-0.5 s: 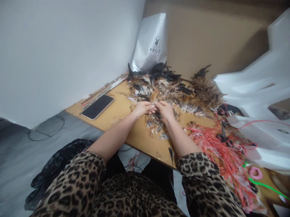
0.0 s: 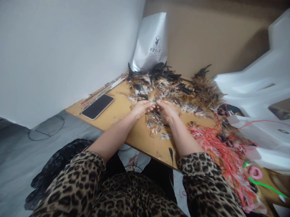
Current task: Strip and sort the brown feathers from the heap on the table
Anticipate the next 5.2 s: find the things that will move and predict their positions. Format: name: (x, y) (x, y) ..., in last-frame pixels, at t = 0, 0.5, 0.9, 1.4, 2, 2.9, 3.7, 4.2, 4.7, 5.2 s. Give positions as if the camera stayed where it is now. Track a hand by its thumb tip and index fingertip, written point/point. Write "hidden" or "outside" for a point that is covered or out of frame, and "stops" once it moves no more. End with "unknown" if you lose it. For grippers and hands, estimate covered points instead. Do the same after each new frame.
light brown feather: (152, 97) (150, 96) (154, 99) (146, 94) (142, 92) (145, 94) (153, 98) (151, 96) (152, 97) (148, 94)
small dark feather: hidden hidden hidden hidden (155, 111) (148, 123) stops
left hand: (153, 103)/(153, 105) (152, 103)/(152, 103) (155, 106)/(155, 108) (150, 101)/(150, 102) (146, 98)/(146, 98) (148, 100)/(148, 100) (153, 106)/(154, 105) (152, 104)/(153, 104) (153, 104)/(153, 104) (151, 101)/(151, 102)
right hand: (157, 101)/(158, 103) (159, 100)/(161, 103) (157, 101)/(159, 103) (166, 97)/(165, 98) (158, 118)/(157, 119) (161, 98)/(162, 99) (170, 93)/(168, 96) (162, 100)/(161, 99) (159, 102)/(160, 102) (159, 105)/(160, 106)

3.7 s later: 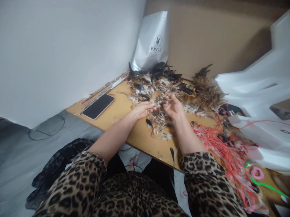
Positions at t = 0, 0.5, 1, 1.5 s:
light brown feather: (154, 98) (152, 96) (153, 97) (149, 94)
right hand: (171, 93)/(169, 96) (163, 100)/(162, 98) (161, 102)/(161, 101) (161, 104)/(161, 106)

